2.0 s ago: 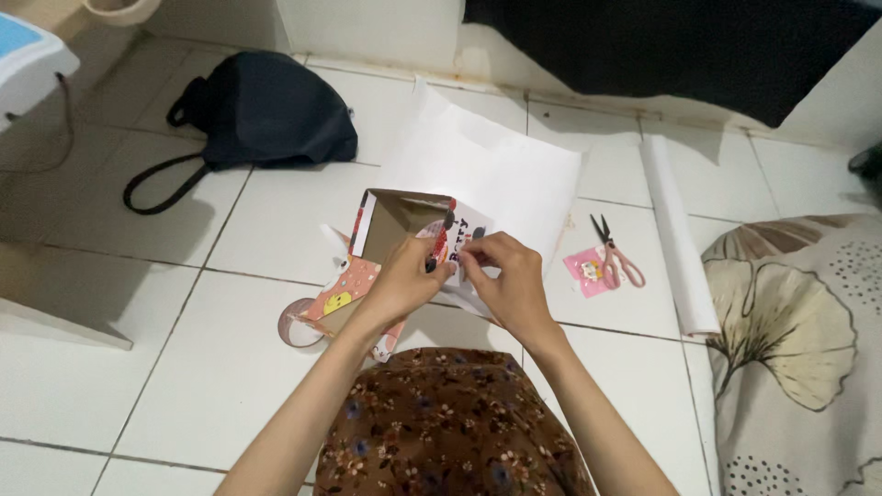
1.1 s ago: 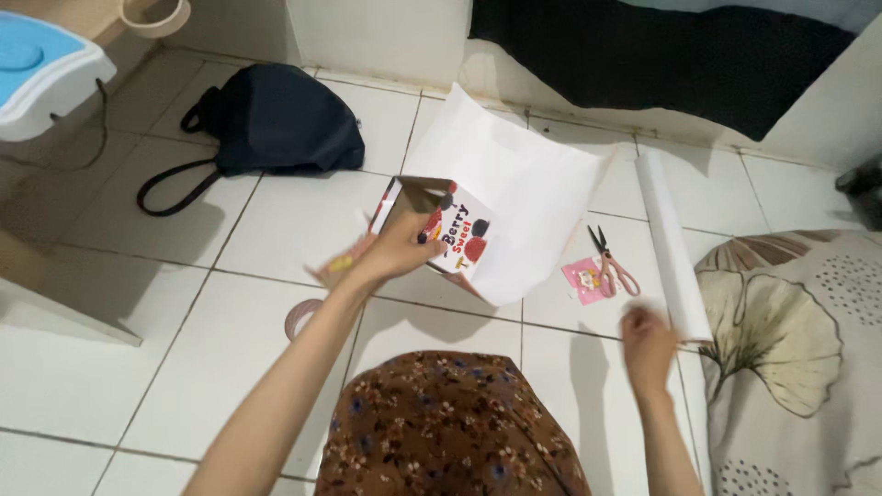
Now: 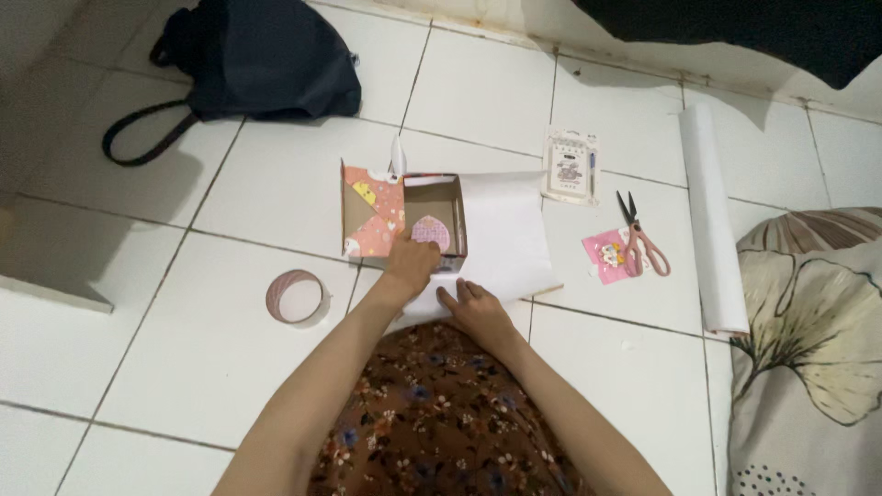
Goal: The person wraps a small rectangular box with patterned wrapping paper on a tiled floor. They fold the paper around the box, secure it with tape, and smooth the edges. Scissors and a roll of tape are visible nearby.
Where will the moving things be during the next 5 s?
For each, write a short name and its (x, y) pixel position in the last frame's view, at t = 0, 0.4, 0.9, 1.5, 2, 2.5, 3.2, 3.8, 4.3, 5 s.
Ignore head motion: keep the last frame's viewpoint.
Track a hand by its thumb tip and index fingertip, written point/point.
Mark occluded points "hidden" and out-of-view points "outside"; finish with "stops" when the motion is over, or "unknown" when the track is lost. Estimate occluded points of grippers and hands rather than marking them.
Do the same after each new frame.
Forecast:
small cardboard box: (425, 220) (422, 216) (421, 217) (422, 218) (416, 216) (417, 216) (417, 217) (416, 217) (422, 218) (454, 226)
pink patterned wrapping paper: (489, 241) (488, 235) (488, 232) (487, 220) (482, 218) (484, 216) (484, 215) (485, 213) (489, 210) (512, 159)
left hand: (424, 267)/(428, 259) (421, 258)/(425, 252) (425, 254)/(427, 246) (437, 303)/(424, 247) (404, 270)/(416, 260) (408, 271)/(422, 257) (406, 273)/(422, 266) (411, 270)/(420, 264) (419, 267)/(430, 246) (438, 221)/(446, 196)
right hand: (450, 317)/(443, 287) (453, 306)/(445, 299) (445, 291)/(448, 287) (453, 269)/(438, 253) (451, 266)/(443, 249) (460, 264)/(450, 252) (463, 264)/(453, 252) (461, 262)/(451, 243) (461, 259)/(443, 255) (498, 274)/(538, 222)

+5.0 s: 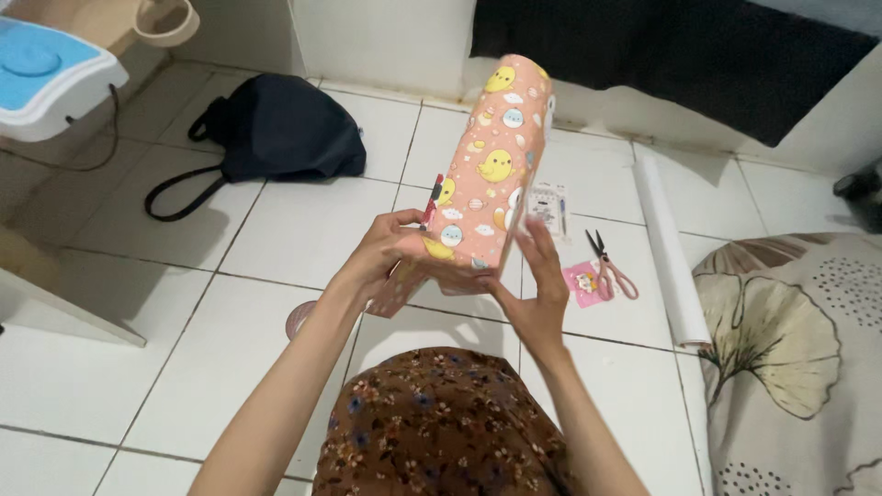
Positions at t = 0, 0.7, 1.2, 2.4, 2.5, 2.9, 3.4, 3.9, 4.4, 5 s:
small cardboard box: (444, 241) (456, 264) (456, 271) (450, 242) (452, 240) (454, 238) (446, 247) (438, 243) (432, 236) (425, 236)
pink patterned wrapping paper: (487, 186) (467, 244) (473, 240) (487, 190) (488, 180) (504, 157) (501, 159) (486, 146) (459, 155) (456, 166)
left hand: (430, 237)/(437, 220) (427, 237)/(470, 252) (444, 325)/(466, 254) (457, 260)/(461, 229) (451, 258)/(453, 234) (466, 281)/(468, 237) (486, 275)/(480, 259) (464, 247)/(471, 252) (431, 206)/(430, 257) (417, 199)/(425, 244)
right hand: (482, 280)/(510, 233) (515, 269)/(503, 256) (513, 273)/(500, 258) (473, 220)/(487, 212) (479, 234)/(518, 202) (468, 256)/(491, 216) (465, 238)/(471, 232) (468, 220)/(504, 192) (469, 230)/(488, 199) (456, 255)/(484, 214)

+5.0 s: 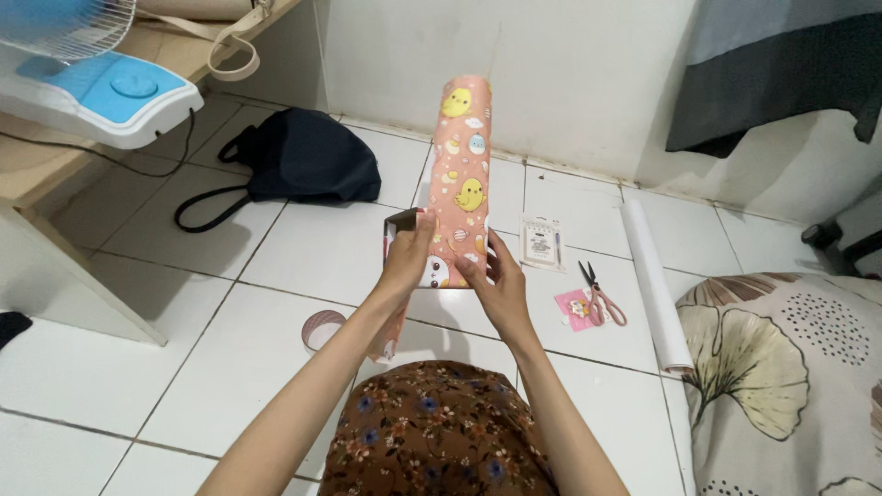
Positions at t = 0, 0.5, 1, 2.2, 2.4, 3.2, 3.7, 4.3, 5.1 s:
small cardboard box: (431, 249) (421, 264) (415, 304) stops
pink patterned wrapping paper: (459, 196) (478, 260) (460, 322) stops
roll of tape: (324, 332) (324, 332) (324, 332) (395, 276) (414, 299) (406, 284) (396, 290) (394, 291) (345, 362)
left hand: (429, 214)/(433, 254) (450, 309)/(433, 303) (404, 342)/(401, 311) (407, 303)/(407, 275) (430, 276)/(424, 275) (423, 278)/(421, 274) (424, 273)/(415, 273) (418, 277)/(408, 275) (317, 313)/(310, 321)
right hand: (460, 261)/(484, 230) (468, 297)/(466, 268) (440, 340)/(438, 310) (420, 284)/(425, 268) (430, 276)/(436, 271) (431, 275)/(434, 263) (429, 275)/(428, 269) (422, 276)/(423, 270) (425, 292)/(437, 257)

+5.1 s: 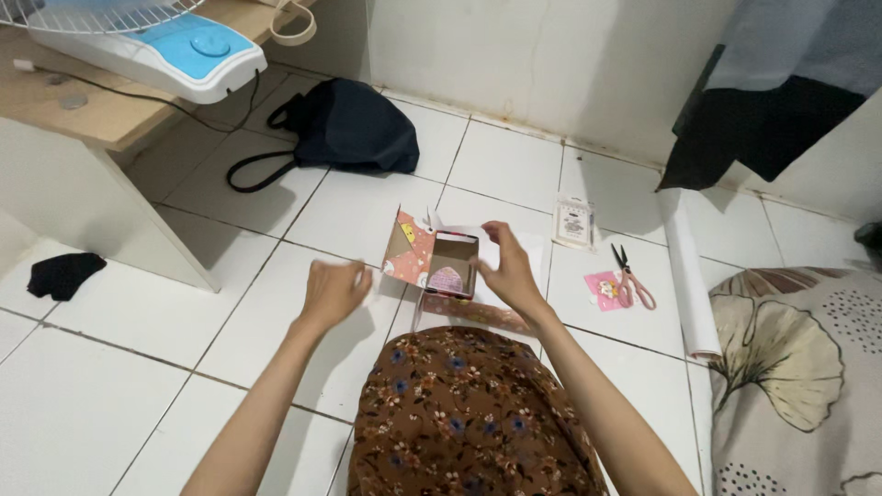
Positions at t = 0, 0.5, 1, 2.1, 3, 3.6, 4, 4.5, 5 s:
small cardboard box: (451, 266) (462, 266) (484, 272) (483, 279) (484, 272) (479, 265) (478, 258) (489, 265) (483, 259)
pink patterned wrapping paper: (493, 289) (510, 273) (521, 268) (536, 266) (531, 256) (530, 240) (526, 234) (538, 244) (539, 240)
roll of tape: (391, 322) (368, 348) stops
left hand: (367, 275)/(360, 282) (434, 296)/(436, 277) (473, 270)/(477, 264) (476, 264)/(482, 260) (492, 244)/(474, 251) (482, 229)/(466, 239) (479, 221)/(462, 231) (484, 239)/(469, 245) (481, 231)/(475, 238)
right hand: (470, 261)/(484, 229) (470, 301)/(469, 259) (504, 254)/(504, 250) (502, 257)/(501, 249) (510, 249)/(496, 234) (518, 241)/(487, 219) (505, 238)/(485, 207) (497, 229)/(493, 196) (513, 209)/(488, 181)

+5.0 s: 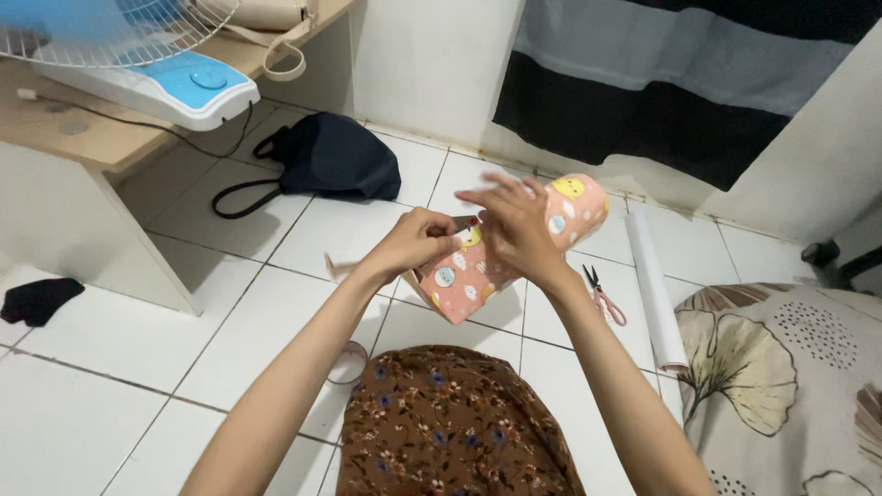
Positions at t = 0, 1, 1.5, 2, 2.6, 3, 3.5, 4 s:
small cardboard box: (458, 265) (441, 246) (445, 243) (442, 234) (454, 247) (440, 250) (433, 253) (430, 248)
pink patterned wrapping paper: (507, 245) (513, 205) (500, 195) (508, 190) (511, 189) (502, 201) (498, 209) (493, 206)
left hand: (456, 242)/(451, 249) (460, 257)/(477, 241) (452, 250)/(462, 226) (460, 247)/(473, 229) (464, 248)/(476, 230) (476, 253)/(487, 237) (472, 256)/(481, 245) (461, 252)/(478, 235)
right hand: (485, 221)/(462, 196) (474, 243)/(480, 233) (471, 305)/(480, 275) (472, 263)/(484, 262) (504, 256)/(495, 246) (480, 237)/(485, 230) (480, 244)/(485, 238) (474, 242)/(479, 232)

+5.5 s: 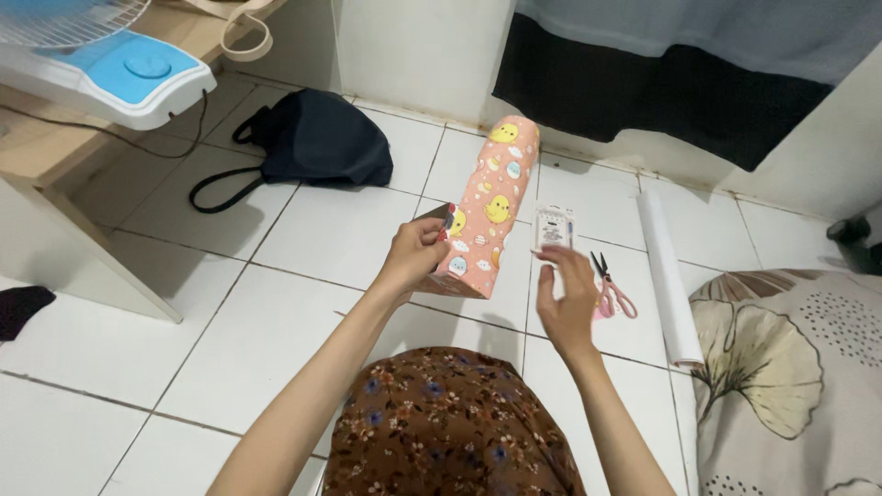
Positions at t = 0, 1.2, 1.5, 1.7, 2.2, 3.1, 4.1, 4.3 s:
small cardboard box: (452, 252) (445, 244) (443, 242) (435, 242) (453, 260) (447, 251) (436, 253) (456, 249)
pink patterned wrapping paper: (487, 214) (501, 189) (502, 188) (499, 185) (513, 191) (478, 190) (457, 177) (471, 161)
left hand: (446, 247)/(456, 230) (467, 255)/(469, 228) (466, 245)/(468, 229) (465, 244)/(466, 233) (467, 251)/(470, 254) (442, 225)/(455, 231) (464, 271)/(448, 209) (459, 269)/(455, 224)
right hand: (558, 278)/(549, 266) (477, 252)/(482, 260) (476, 251)/(482, 258) (473, 250)/(481, 258) (460, 220)/(502, 200) (494, 269)/(521, 236) (479, 290)/(490, 256) (483, 291)/(508, 247)

